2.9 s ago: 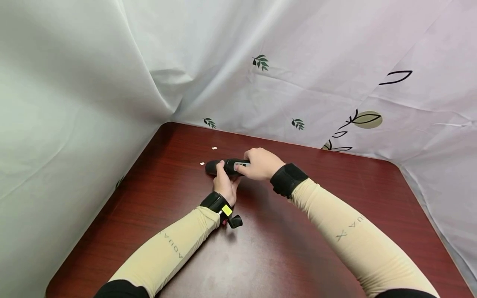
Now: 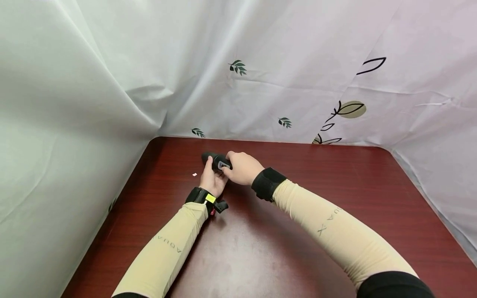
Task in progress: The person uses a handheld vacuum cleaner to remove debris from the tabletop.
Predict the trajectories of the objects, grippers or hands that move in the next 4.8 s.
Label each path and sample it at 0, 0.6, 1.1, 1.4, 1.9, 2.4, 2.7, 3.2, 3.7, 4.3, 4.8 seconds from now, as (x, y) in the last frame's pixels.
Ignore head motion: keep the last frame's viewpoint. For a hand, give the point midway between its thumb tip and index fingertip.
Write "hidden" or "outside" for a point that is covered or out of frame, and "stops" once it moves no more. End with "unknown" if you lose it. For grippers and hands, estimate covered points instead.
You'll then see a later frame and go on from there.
black handheld vacuum cleaner: (222, 164) (219, 156) (218, 153) (219, 160) (215, 163) (214, 158) (215, 155) (218, 153) (228, 155) (216, 148) (229, 151)
left hand: (216, 159) (215, 155) (214, 155) (213, 161) (209, 162) (214, 157) (215, 152) (216, 152) (224, 154) (211, 149) (222, 151)
right hand: (226, 166) (223, 159) (222, 153) (223, 155) (217, 160) (221, 158) (220, 154) (223, 154) (236, 154) (215, 148) (237, 151)

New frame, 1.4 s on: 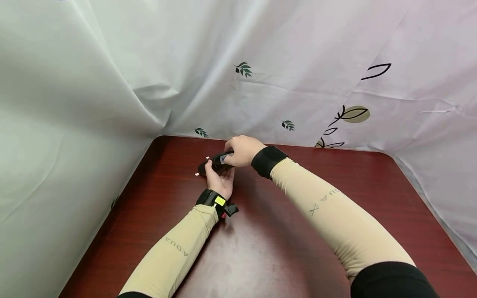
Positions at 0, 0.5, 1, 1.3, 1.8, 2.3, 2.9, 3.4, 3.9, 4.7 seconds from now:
black handheld vacuum cleaner: (222, 161) (218, 164) (218, 158) (218, 155) (222, 154) (232, 156) (220, 149) (233, 152) (238, 156) (242, 159)
left hand: (216, 161) (212, 163) (217, 157) (219, 153) (219, 152) (227, 155) (215, 150) (226, 151) (229, 153) (233, 155)
right hand: (227, 156) (221, 160) (224, 159) (223, 155) (227, 155) (239, 155) (219, 148) (240, 152) (246, 157) (250, 161)

